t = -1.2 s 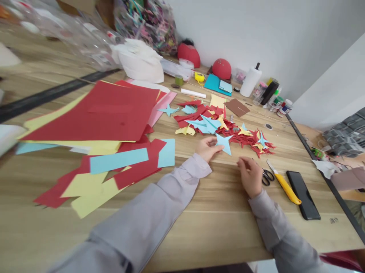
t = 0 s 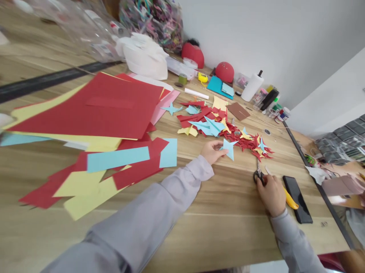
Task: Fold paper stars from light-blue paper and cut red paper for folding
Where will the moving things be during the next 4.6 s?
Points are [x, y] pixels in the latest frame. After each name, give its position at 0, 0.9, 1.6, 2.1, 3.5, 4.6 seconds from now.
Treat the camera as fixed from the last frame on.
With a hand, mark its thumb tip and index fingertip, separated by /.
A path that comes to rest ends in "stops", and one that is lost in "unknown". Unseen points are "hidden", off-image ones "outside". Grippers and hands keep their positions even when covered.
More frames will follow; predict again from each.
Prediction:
black-handled scissors: [258, 174] [241, 164] [238, 172] stops
right hand: [260, 179]/[263, 179] [242, 170]/[236, 160] [242, 176]/[232, 174] [241, 176]/[232, 174] [239, 176]/[232, 173] [237, 177]/[231, 174]

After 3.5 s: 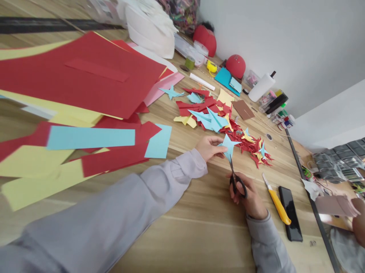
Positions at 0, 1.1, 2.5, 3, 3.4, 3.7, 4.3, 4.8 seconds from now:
left hand: [232, 151]/[229, 145] [232, 151]/[229, 145] [232, 150]/[227, 145] [232, 150]/[228, 145] [232, 151]/[228, 145] [232, 150]/[228, 144] [232, 150]/[227, 144] [226, 143]/[224, 139]
right hand: [236, 182]/[227, 177] [233, 182]/[227, 177] [232, 182]/[227, 178] [231, 182]/[227, 178] [231, 182]/[227, 179] [231, 182]/[226, 178] [230, 182]/[226, 178] [234, 179]/[240, 171]

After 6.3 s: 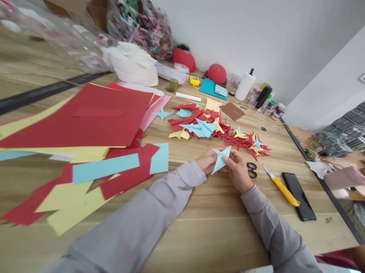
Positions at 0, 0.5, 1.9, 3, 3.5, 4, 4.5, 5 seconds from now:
light-blue paper star: [221, 158] [231, 154] [234, 156] [231, 156] stops
left hand: [227, 158]/[229, 153] [227, 153]/[222, 152] [229, 165]/[230, 158] [231, 158]/[223, 158] [230, 158]/[221, 158] stops
right hand: [224, 157]/[224, 151] [232, 154]/[231, 158] [232, 155]/[229, 157] [228, 160]/[226, 160] [227, 161]/[226, 162] [228, 159]/[227, 162] [227, 160]/[227, 162] [225, 161]/[226, 165]

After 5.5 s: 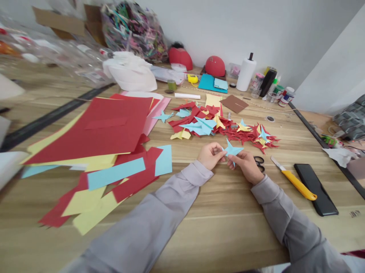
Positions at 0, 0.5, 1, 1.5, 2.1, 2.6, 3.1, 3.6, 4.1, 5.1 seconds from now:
left hand: [231, 152]/[222, 152] [229, 149]/[223, 150] [232, 156]/[224, 150] [232, 157]/[224, 150] [229, 152]/[227, 147] [230, 156]/[228, 148] [229, 151]/[224, 147] [228, 147]/[223, 148] [233, 156]/[224, 152] [234, 154]/[230, 154]
right hand: [228, 156]/[229, 162] [229, 155]/[230, 162] [228, 158]/[228, 162] [228, 158]/[228, 161] [230, 156]/[230, 160] [230, 156]/[230, 161] [232, 152]/[232, 159] [233, 151]/[233, 155] [233, 151]/[233, 154] [232, 153]/[233, 158]

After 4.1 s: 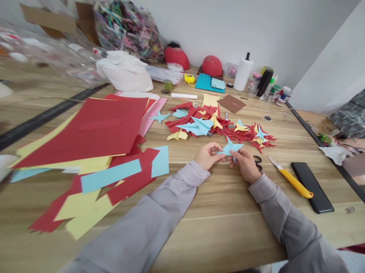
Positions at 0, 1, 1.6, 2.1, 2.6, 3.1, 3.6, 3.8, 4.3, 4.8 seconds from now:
right hand: [230, 151]/[230, 154] [229, 153]/[230, 158] [228, 155]/[228, 158] [227, 155]/[228, 158] [225, 158]/[226, 159] [228, 154]/[225, 157] [225, 158]/[226, 161] stops

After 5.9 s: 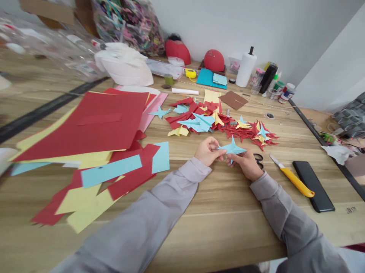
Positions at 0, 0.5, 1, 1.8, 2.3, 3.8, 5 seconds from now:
left hand: [231, 152]/[217, 145] [230, 151]/[216, 145] [232, 155]/[220, 146] [228, 146]/[221, 143] [228, 149]/[220, 144] [225, 147]/[226, 138] [224, 150]/[231, 149]
right hand: [227, 155]/[227, 157] [229, 156]/[227, 159] [227, 157]/[227, 160] [229, 155]/[229, 158] [228, 155]/[227, 159] [234, 147]/[235, 154] [231, 149]/[231, 157]

